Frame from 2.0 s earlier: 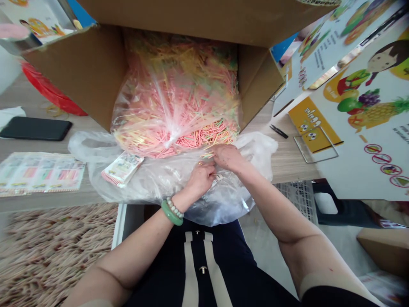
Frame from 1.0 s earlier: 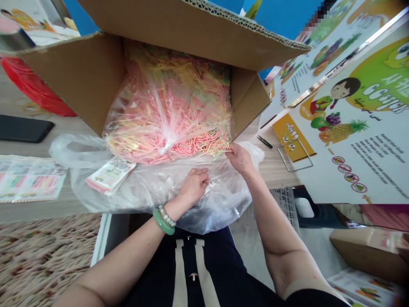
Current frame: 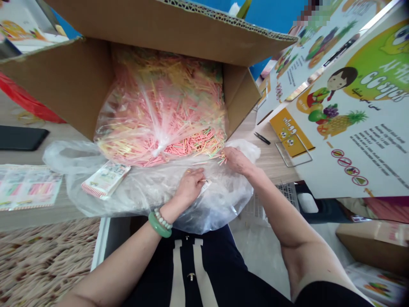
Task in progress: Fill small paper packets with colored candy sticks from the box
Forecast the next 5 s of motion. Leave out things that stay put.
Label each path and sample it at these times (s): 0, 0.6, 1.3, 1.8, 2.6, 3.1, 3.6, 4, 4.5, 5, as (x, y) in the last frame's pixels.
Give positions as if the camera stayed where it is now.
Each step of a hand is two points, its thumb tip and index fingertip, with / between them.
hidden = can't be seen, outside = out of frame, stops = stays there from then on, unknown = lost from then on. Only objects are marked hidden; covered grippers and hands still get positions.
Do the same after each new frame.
small printed packet: (206, 183) (204, 184) (204, 185) (204, 187) (209, 172) (188, 188) (193, 195) stops
bunch of colored candy sticks: (221, 158) (227, 149) (201, 160) (213, 152) (206, 162) (200, 168) (195, 174) (209, 165) (204, 163) (203, 164)
left hand: (203, 181)/(205, 185) (202, 181)/(205, 185) (202, 181)/(205, 185) (203, 182)/(206, 185) (205, 171)/(208, 173) (186, 188)/(186, 191) (192, 195)/(195, 198) stops
right hand: (225, 158)/(219, 158) (227, 153)/(224, 153) (200, 164)/(200, 162) (211, 157)/(212, 158) (196, 166)/(196, 165) (206, 157)/(204, 158) (196, 176)/(194, 176) (208, 167)/(210, 165) (206, 166)/(207, 167) (202, 167)/(206, 166)

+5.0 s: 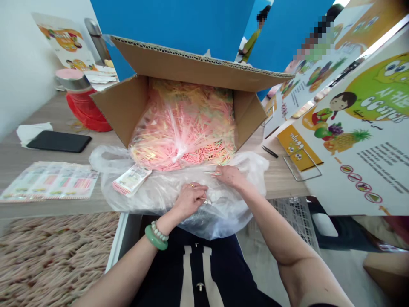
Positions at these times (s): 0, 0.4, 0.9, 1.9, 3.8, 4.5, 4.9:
small printed packet: (206, 200) (206, 201) (206, 200) (208, 181) (208, 189) (195, 181) (206, 190)
left hand: (204, 199)/(205, 203) (203, 199)/(206, 203) (203, 198)/(205, 202) (206, 184)/(207, 186) (205, 185)/(212, 179) (203, 174)/(199, 176) (211, 185)/(208, 182)
right hand: (213, 175)/(216, 175) (216, 176)/(218, 176) (217, 171)/(217, 172) (210, 176)/(210, 179) (201, 182)/(192, 173) (222, 159)/(219, 157) (224, 161)/(222, 160)

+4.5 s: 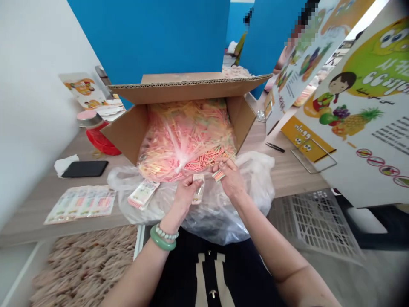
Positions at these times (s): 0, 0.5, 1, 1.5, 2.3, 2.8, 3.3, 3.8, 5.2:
small printed packet: (198, 188) (210, 195) (205, 196) (204, 197) (204, 198) (203, 200) (203, 199) (203, 197) (196, 184)
bunch of colored candy sticks: (219, 175) (220, 177) (221, 174) (210, 179) (211, 178) (206, 182) (205, 182) (204, 182) hidden
left hand: (205, 180)/(202, 182) (213, 189)/(212, 187) (212, 191)/(204, 196) unknown
right hand: (220, 163)/(218, 162) (222, 165)/(221, 164) (223, 162)/(222, 161) (211, 166)/(210, 165) (214, 165)/(212, 165) (209, 167)/(208, 168) (208, 167)/(207, 168) (206, 169)/(205, 169) (200, 185)/(203, 189)

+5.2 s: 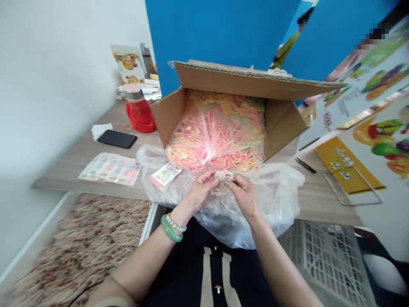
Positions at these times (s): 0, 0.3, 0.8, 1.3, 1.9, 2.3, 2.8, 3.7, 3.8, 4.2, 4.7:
small printed packet: (223, 180) (217, 182) (169, 184) (128, 166) hidden hidden hidden hidden hidden hidden hidden
small printed packet: hidden hidden hidden hidden (177, 180) (221, 198) (229, 174) (229, 171) (236, 191) (231, 191) (232, 188)
left hand: (224, 181)/(224, 176) (214, 179)/(215, 181) (169, 180)/(171, 185) (127, 162)/(127, 156) (182, 184)/(182, 182) (227, 194)/(228, 199) (225, 172)/(232, 171) (228, 169)/(233, 168) (235, 186)/(240, 186) (230, 190)/(235, 191) (234, 187)/(239, 187)
right hand: (225, 182)/(227, 187) (212, 188)/(214, 188) (173, 190)/(178, 195) (169, 183)/(168, 182) (185, 202)/(175, 198) (244, 168)/(238, 172) (243, 158)/(240, 158) (240, 146)/(234, 141) (240, 148)/(234, 142) (240, 145)/(233, 142) (249, 152)/(242, 150)

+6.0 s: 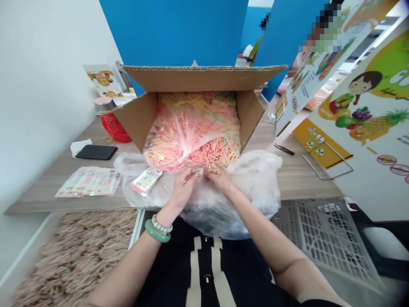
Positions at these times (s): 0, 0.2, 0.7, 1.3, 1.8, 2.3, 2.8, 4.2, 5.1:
small printed packet: (197, 173) (201, 192) (194, 186) (208, 181) (207, 186) (202, 176) (202, 178) (205, 186) (210, 168)
bunch of colored candy sticks: (212, 169) (210, 170) (211, 172) (211, 170) (214, 174) (220, 171) (221, 173) (211, 171) hidden
left hand: (199, 174)/(203, 175) (207, 191)/(207, 196) (199, 183)/(202, 184) (209, 180)/(210, 183) (210, 183)/(212, 186) (204, 177)/(207, 182) (206, 174)/(204, 173) (212, 183)/(206, 185) (208, 160)/(212, 160)
right hand: (207, 173)/(204, 172) (207, 176)/(203, 171) (211, 177)/(202, 171) (212, 167)/(214, 167) (210, 179)/(208, 175) (214, 175)/(213, 168) (216, 175)/(214, 175) (213, 160)/(214, 162) (219, 159)/(215, 157)

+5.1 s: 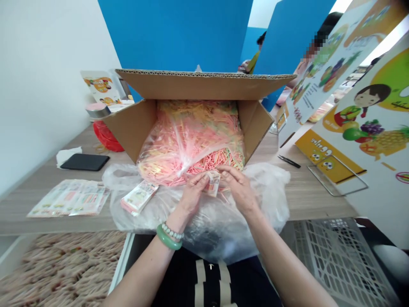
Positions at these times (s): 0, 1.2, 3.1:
small printed packet: (212, 183) (104, 209) hidden
batch of filled candy packets: (70, 198) (70, 198) (59, 211)
left hand: (210, 175)/(214, 174) (113, 193)/(114, 197) (56, 221)/(61, 198)
right hand: (223, 174)/(217, 171) (156, 220)/(158, 224) (58, 222)/(62, 202)

